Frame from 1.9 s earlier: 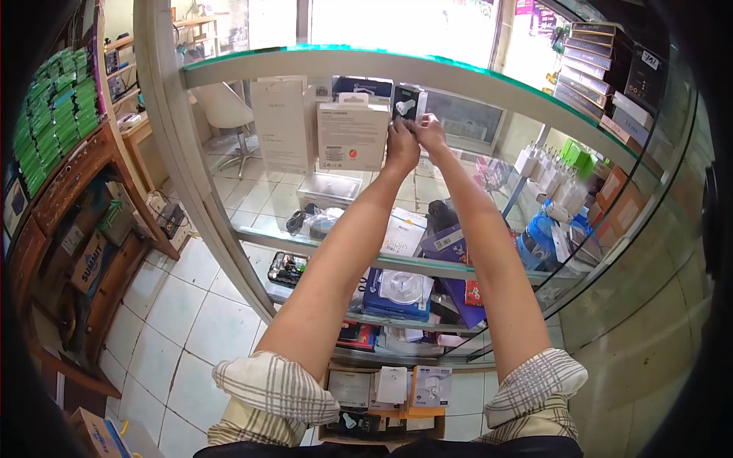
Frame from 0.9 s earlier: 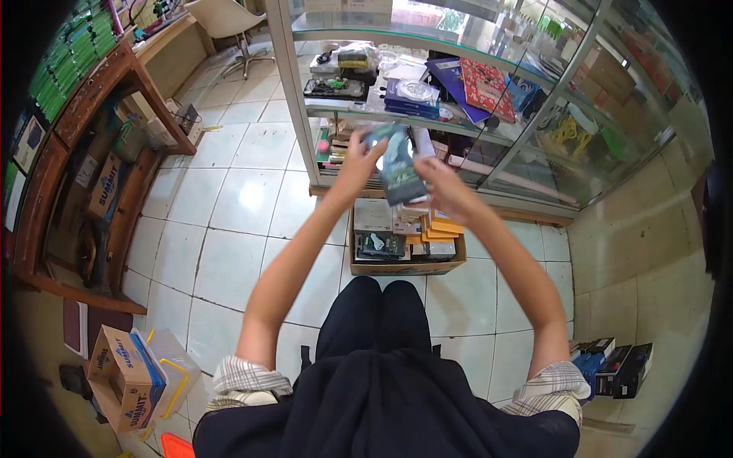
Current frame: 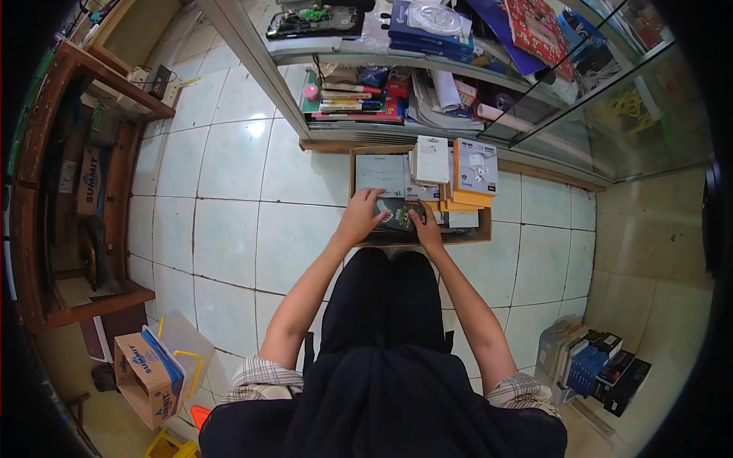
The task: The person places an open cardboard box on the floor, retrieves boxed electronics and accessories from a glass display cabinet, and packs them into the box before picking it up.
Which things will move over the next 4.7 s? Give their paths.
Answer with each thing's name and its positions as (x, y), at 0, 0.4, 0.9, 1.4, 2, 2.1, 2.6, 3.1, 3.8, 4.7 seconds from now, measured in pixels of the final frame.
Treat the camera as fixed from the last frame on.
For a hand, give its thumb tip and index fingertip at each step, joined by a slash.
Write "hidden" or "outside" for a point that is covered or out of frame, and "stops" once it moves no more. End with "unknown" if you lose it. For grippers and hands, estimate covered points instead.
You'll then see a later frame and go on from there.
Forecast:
white box with orange dot: outside outside outside outside outside outside outside (458, 27) (382, 180) (363, 209)
left hand: (387, 213)/(382, 189) (388, 219)/(377, 211) (392, 226)/(379, 211) (396, 177)/(399, 142) outside outside outside outside (360, 178)/(353, 165) outside
right hand: (408, 213)/(419, 201) (405, 212)/(409, 201) (403, 215)/(410, 211) (428, 183)/(435, 156) outside outside outside (510, 82)/(527, 38) (396, 180)/(407, 160) outside

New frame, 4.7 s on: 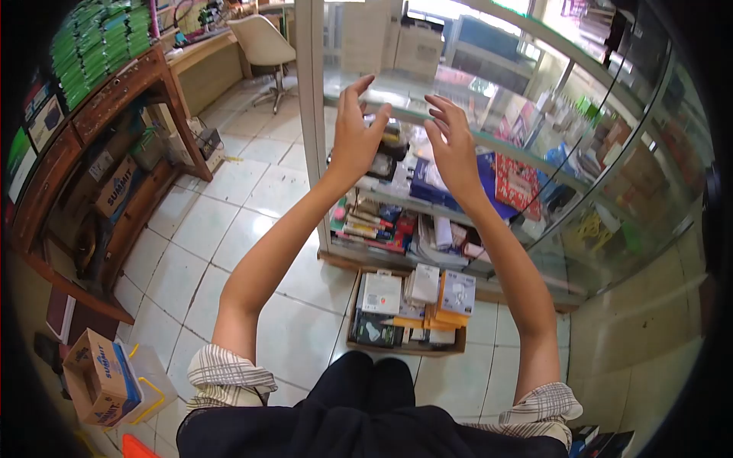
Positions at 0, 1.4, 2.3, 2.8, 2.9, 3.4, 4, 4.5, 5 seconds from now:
tall white Oppo box: (363, 38) (419, 174) (383, 286) (383, 288) (383, 288) (383, 288) (383, 288) (383, 288) hidden
tall white Oppo box: hidden (366, 58) (366, 58) (366, 58) (366, 58) (368, 30) (388, 30) (443, 126) (393, 279)
left hand: (386, 108)/(372, 82) (401, 196)/(384, 163) (371, 295)/(365, 279) (395, 191)/(391, 165) (393, 149)/(384, 121) (374, 54)/(347, 42) (378, 50)/(354, 35) (407, 165)/(394, 130) (379, 296)/(374, 279)
right hand: (429, 123)/(432, 98) (444, 186)/(444, 167) (384, 303)/(400, 287) (418, 209)/(440, 177) (428, 167)/(450, 133) (386, 55)/(404, 50) (391, 52)/(404, 44) (457, 154)/(462, 136) (405, 296)/(412, 284)

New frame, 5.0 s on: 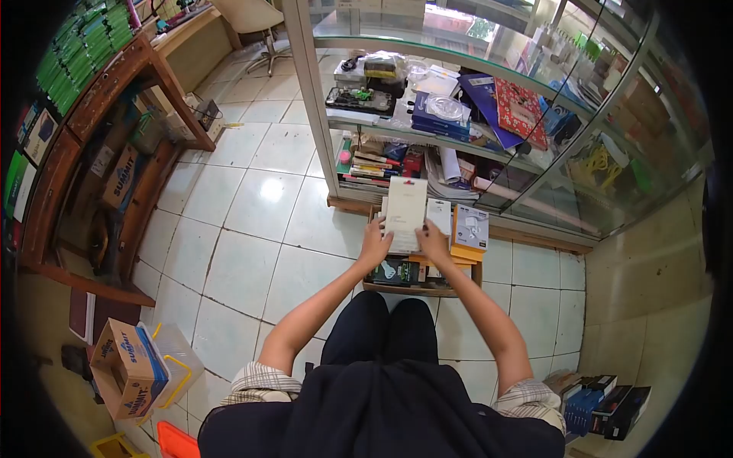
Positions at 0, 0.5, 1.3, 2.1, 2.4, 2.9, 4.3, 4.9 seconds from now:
tall white Oppo box: (404, 214) (394, 225) (395, 223) (395, 223) (395, 223) (395, 223) hidden hidden
white earbuds box: (402, 7) (402, 7) (402, 7) outside outside (420, 158) (395, 219) (395, 219)
left hand: (391, 232)/(385, 216) (386, 246)/(375, 229) outside (403, 4)/outside outside (397, 156)/(386, 132) outside (410, 3)/outside
right hand: (418, 229)/(424, 217) (402, 244)/(411, 228) (429, 2)/outside outside outside (437, 159)/(434, 155) outside outside

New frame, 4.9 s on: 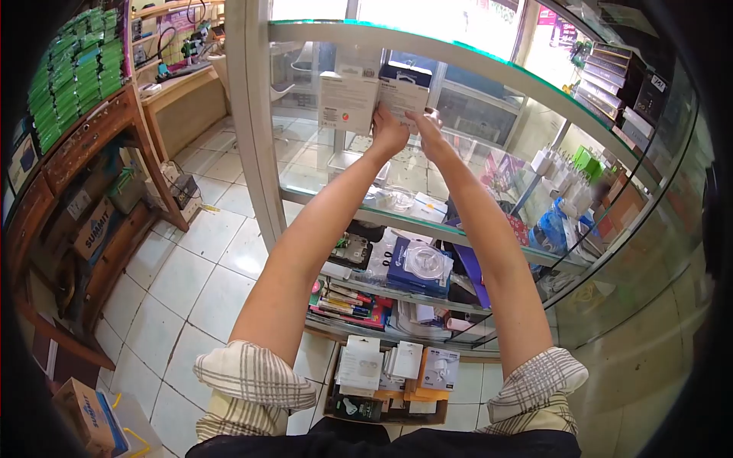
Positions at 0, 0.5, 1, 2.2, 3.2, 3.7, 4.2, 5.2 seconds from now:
white box with printed text: (402, 105) (416, 124) (388, 349) (362, 365) stops
dark blue product box: (407, 76) (407, 76) (407, 76) (407, 76) (402, 93) (399, 98) (408, 103) (419, 323)
left hand: (405, 125)/(377, 102) (403, 131)/(378, 110) (367, 344)/(357, 308) (421, 153)/(393, 126) unknown
right hand: (404, 114)/(424, 110) (414, 128)/(424, 132) (411, 352)/(414, 331) (459, 155)/(477, 140) (414, 94)/(423, 96) (404, 107)/(429, 101) (422, 106)/(434, 98) (463, 320)/(447, 311)

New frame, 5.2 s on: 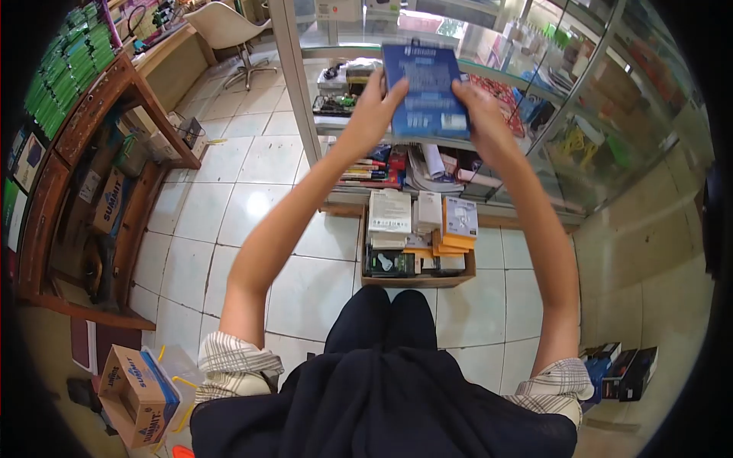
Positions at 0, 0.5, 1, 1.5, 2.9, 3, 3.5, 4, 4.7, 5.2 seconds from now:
dark blue product box: (425, 92) (435, 222) (461, 218) (461, 225) (461, 225) (461, 225) (461, 225) (461, 225) hidden hidden
green and white earbuds box: (383, 7) hidden hidden hidden outside outside (442, 40) (475, 192) (462, 215) (462, 217)
left hand: (407, 84)/(391, 73) (422, 229)/(412, 211) (449, 225)/(445, 204) (469, 195)/(470, 165) (391, 0)/outside (392, 0)/outside (425, 38)/(406, 32) (465, 195)/(454, 179) (457, 213)/(447, 199) (400, 150)/(379, 125)
right hand: (456, 83)/(444, 88) (452, 215)/(451, 212) (473, 217)/(477, 212) (484, 188)/(488, 177) outside outside (463, 32)/(450, 41) (496, 189)/(490, 194) (474, 212)/(483, 208) (455, 176)/(461, 157)

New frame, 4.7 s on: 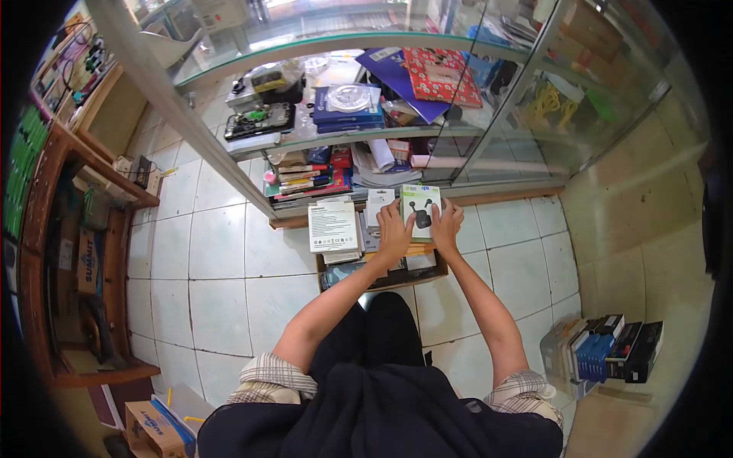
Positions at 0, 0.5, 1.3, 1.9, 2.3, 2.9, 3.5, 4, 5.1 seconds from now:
white box with orange dot: (220, 14) (220, 14) (220, 1) (235, 5) (281, 135) (333, 224) stops
tall pale gray accessory box: outside outside outside outside outside outside outside outside (246, 8)
left hand: (411, 215)/(397, 200) (292, 189)/(261, 162) (216, 7)/(199, 24) (218, 14)/(192, 8) (259, 166)/(230, 129) (324, 230)/(299, 210) (309, 218)/(284, 198) (205, 16)/(183, 16) (233, 11)/(213, 14)
right hand: (434, 207)/(446, 198) (380, 197)/(384, 168) (216, 7)/outside (238, 3)/outside (309, 119)/(327, 97) (345, 214)/(360, 207) (343, 197)/(364, 180) outside outside/(263, 11)

